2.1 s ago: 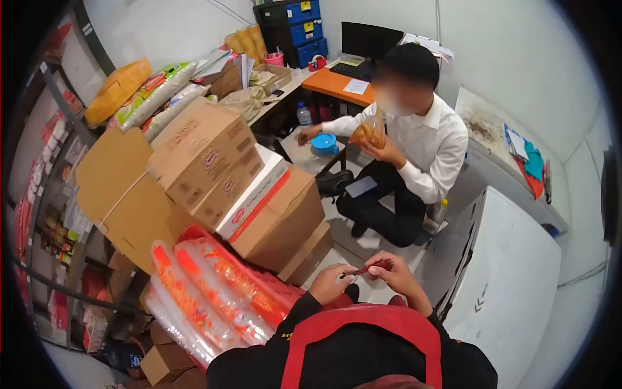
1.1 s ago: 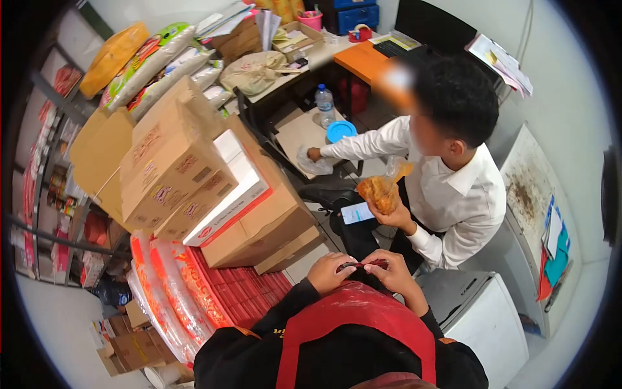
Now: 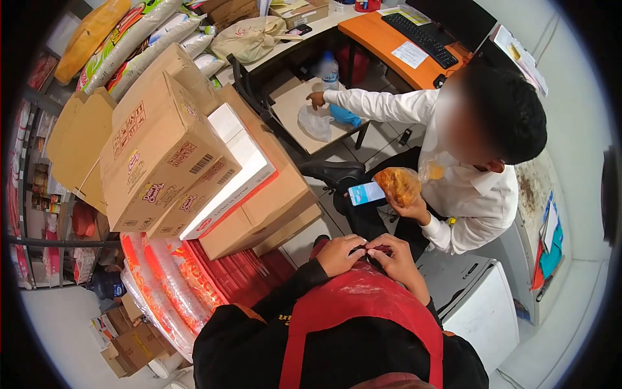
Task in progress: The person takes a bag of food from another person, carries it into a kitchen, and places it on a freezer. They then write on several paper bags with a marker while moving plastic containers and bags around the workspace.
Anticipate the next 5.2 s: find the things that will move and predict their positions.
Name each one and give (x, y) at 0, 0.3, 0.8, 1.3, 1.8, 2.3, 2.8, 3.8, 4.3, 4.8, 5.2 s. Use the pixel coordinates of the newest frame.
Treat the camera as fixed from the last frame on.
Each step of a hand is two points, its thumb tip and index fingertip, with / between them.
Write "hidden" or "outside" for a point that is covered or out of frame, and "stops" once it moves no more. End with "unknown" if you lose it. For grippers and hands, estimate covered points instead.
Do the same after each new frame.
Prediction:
red pen: (368, 249) (369, 249) (351, 220) (319, 212) (327, 203) (335, 205) (335, 208) (329, 211) (348, 197) (365, 190) (377, 191)
clear plastic bag of orange fried food: (400, 185) (400, 185) (400, 185) (400, 185) (400, 185) (400, 185) (400, 185) (400, 185) (400, 185) (390, 207) (392, 216)
wooden skewer: hidden hidden (351, 151) (361, 160) (470, 262) (491, 257) (488, 260) (444, 207) (426, 216) (413, 223) (422, 226)
left hand: (363, 251)/(364, 244) (363, 251)/(364, 243) (345, 233)/(345, 230) (316, 223)/(318, 222) (324, 214)/(327, 214) (331, 217)/(333, 216) (332, 219)/(334, 218) (326, 221)/(329, 219) (361, 207)/(358, 199) (374, 200)/(377, 191) (380, 204)/(385, 203)
right hand: (372, 252)/(371, 247) (371, 253)/(370, 246) (380, 222)/(385, 208) (362, 180)/(360, 181) (452, 258)/(447, 253) (479, 259)/(486, 252) (489, 269)/(480, 250) (444, 213)/(443, 207) (445, 217)/(443, 216) (434, 228)/(436, 227) (453, 232)/(456, 230)

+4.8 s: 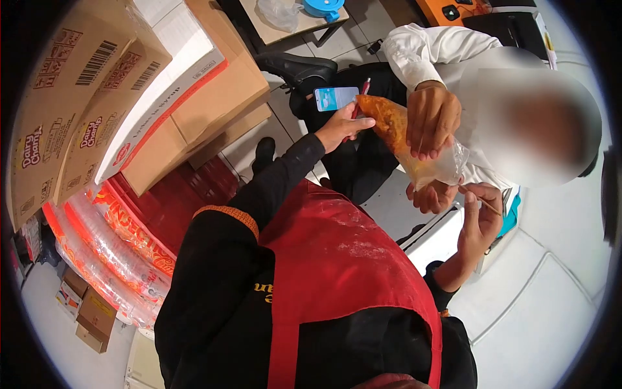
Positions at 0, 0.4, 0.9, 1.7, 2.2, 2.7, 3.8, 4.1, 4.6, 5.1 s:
red pen: (360, 102) (374, 106) (372, 115) (366, 126) (361, 125) (358, 128) (366, 127) stops
clear plastic bag of orange fried food: (406, 139) (392, 147) (398, 161) (386, 176) (389, 188) (386, 191) (394, 193) (398, 194) (398, 193) (398, 203)
wooden skewer: (468, 192) (471, 194) (465, 204) (465, 215) (457, 221) (446, 222) hidden hidden hidden (461, 225)
left hand: (373, 119)/(373, 106) (378, 125)/(379, 123) (378, 155)/(383, 129) (357, 147)/(373, 146) (364, 174)/(374, 149) (364, 182)/(372, 151) (367, 176)/(377, 151) (375, 179)/(382, 153) (380, 184)/(383, 154) (370, 171)/(376, 149)
right hand: (469, 192)/(470, 191) (485, 202)/(489, 202) (479, 210)/(485, 211) (479, 221)/(484, 223) (464, 224)/(473, 227) (450, 222)/(458, 225) (451, 211)/(460, 194) (450, 219)/(459, 204) (443, 222)/(450, 215) (460, 225)/(466, 226)

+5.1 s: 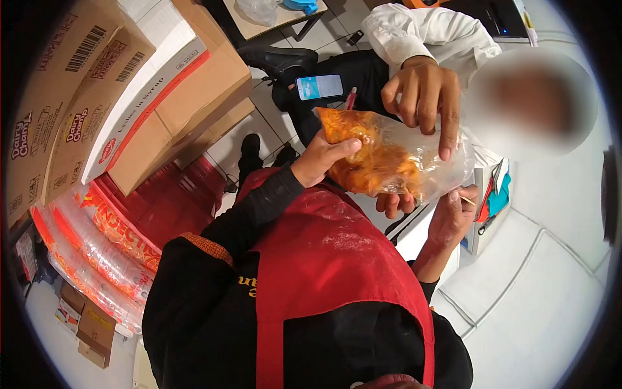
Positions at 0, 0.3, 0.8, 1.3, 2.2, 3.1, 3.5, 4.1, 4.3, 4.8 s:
red pen: (351, 101) (347, 98) (329, 94) (317, 97) (411, 92) (280, 234) outside hidden hidden hidden
clear plastic bag of orange fried food: (389, 158) (388, 155) (380, 152) (381, 147) (439, 119) (360, 197) (185, 358) outside stops
wooden skewer: (455, 193) (455, 188) (461, 191) (473, 208) hidden hidden outside outside outside outside
piece of orange fried food: (397, 169) (418, 168) (456, 175) (481, 192) (521, 257) (494, 264) outside outside outside outside
left hand: (356, 143)/(360, 124) (335, 115)/(358, 117) (318, 107)/(345, 109) (318, 109)/(330, 106) (427, 109)/(426, 94) (305, 222)/(308, 223) (187, 388)/(181, 381) outside stops
right hand: (453, 192)/(459, 194) (462, 193)/(462, 194) (475, 203)/(474, 199) (490, 219)/(489, 207) (521, 276)/(530, 247) (514, 264)/(510, 254) outside/(335, 386) outside outside outside

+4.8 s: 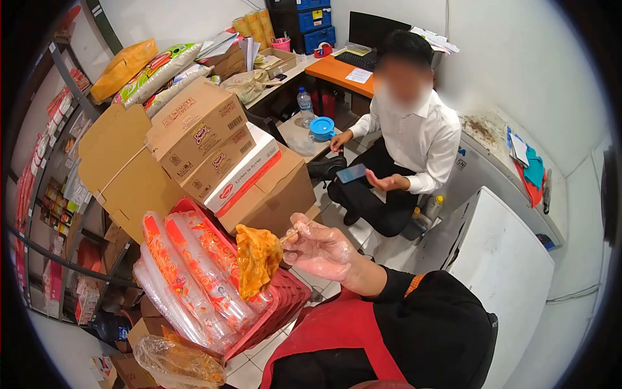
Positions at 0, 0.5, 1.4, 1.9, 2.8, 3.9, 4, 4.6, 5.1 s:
red pen: hidden (181, 302) (336, 131) (333, 122) (392, 118) (490, 293) (488, 290) (472, 282) (469, 296)
clear plastic bag of orange fried food: (181, 363) (239, 286) (369, 109) (341, 81) (403, 61) (500, 300) (492, 289) (474, 270) (478, 282)
wooden skewer: (286, 238) hidden hidden hidden hidden hidden hidden (499, 293) (498, 314)
piece of orange fried food: (258, 259) (321, 219) (476, 150) (436, 140) (493, 195) (485, 373) (504, 359) (523, 292) (517, 314)
left hand: (169, 366)/(162, 347) (204, 306)/(192, 291) (344, 132)/(345, 137) (340, 125)/(341, 130) (400, 127)/(400, 134) (485, 302)/(479, 308) (485, 298)/(481, 302) (468, 289)/(470, 289) (463, 300)/(474, 295)
right hand: (303, 227)/(305, 225) (352, 198)/(353, 201) (484, 157)/(478, 144) (432, 146)/(432, 135) (488, 201)/(492, 186) (477, 378)/(489, 368) (490, 363)/(502, 353) (505, 299)/(512, 286) (502, 323)/(509, 310)

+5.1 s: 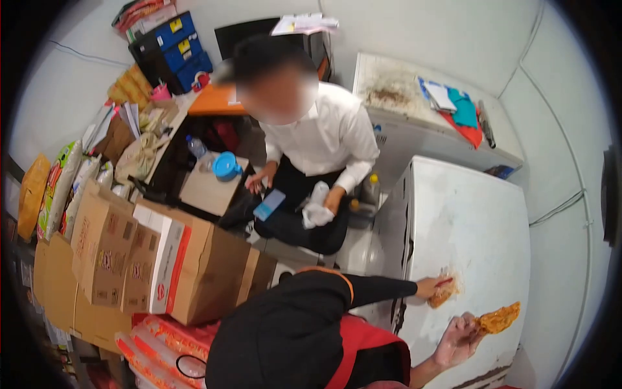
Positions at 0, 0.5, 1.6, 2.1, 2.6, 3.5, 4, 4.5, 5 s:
red pen: (443, 283) (442, 283) (434, 288) (355, 234) (265, 222) (263, 222) (270, 226) (285, 241) (359, 271)
wooden skewer: (475, 327) (473, 327) (470, 321) hidden hidden hidden hidden outside outside
piece of orange fried food: (499, 319) (498, 322) (497, 316) (466, 264) (338, 186) (281, 257) (162, 382) outside outside
left hand: (438, 290)/(448, 279) (438, 291)/(448, 275) (429, 298)/(436, 286) (362, 243)/(369, 235) (271, 231)/(277, 221) (265, 229)/(278, 220) (273, 236)/(283, 230) (288, 248)/(299, 239) (359, 282)/(368, 276)
right hand: (482, 335)/(489, 316) (486, 334)/(491, 319) (483, 331)/(486, 317) (464, 285)/(467, 258) (361, 198)/(347, 173) (344, 236)/(310, 225) unknown

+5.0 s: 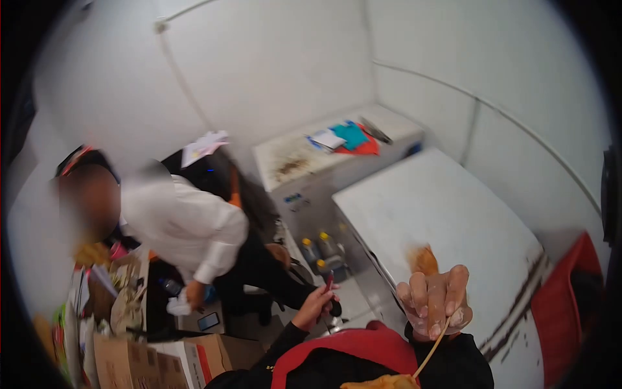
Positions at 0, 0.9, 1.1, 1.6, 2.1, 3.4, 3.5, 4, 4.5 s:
red pen: (328, 287) (381, 250) (390, 242) (406, 236) (411, 232) (403, 173) (401, 173) (376, 173) (345, 181)
clear plastic bag of orange fried food: (422, 261) (422, 261) (422, 261) (422, 249) (424, 241) (405, 185) (404, 183) (386, 174) (378, 175)
wooden skewer: (432, 348) (465, 339) (460, 301) (423, 255) (420, 254) (401, 220) (400, 218) (380, 188) (380, 188)
left hand: (332, 292)/(338, 286) (386, 257)/(388, 254) (399, 246)/(398, 246) (409, 243)/(410, 243) (412, 240)/(416, 235) (402, 177)/(409, 175) (400, 177)/(407, 175) (377, 178)/(381, 175) (346, 182)/(349, 182)
right hand: (456, 322)/(451, 309) (480, 328)/(483, 324) (473, 295)/(474, 300) (434, 236)/(437, 233) (433, 236)/(435, 232) (408, 200)/(411, 198) (406, 200)/(409, 197) (403, 180)/(404, 175) (416, 178)/(416, 173)

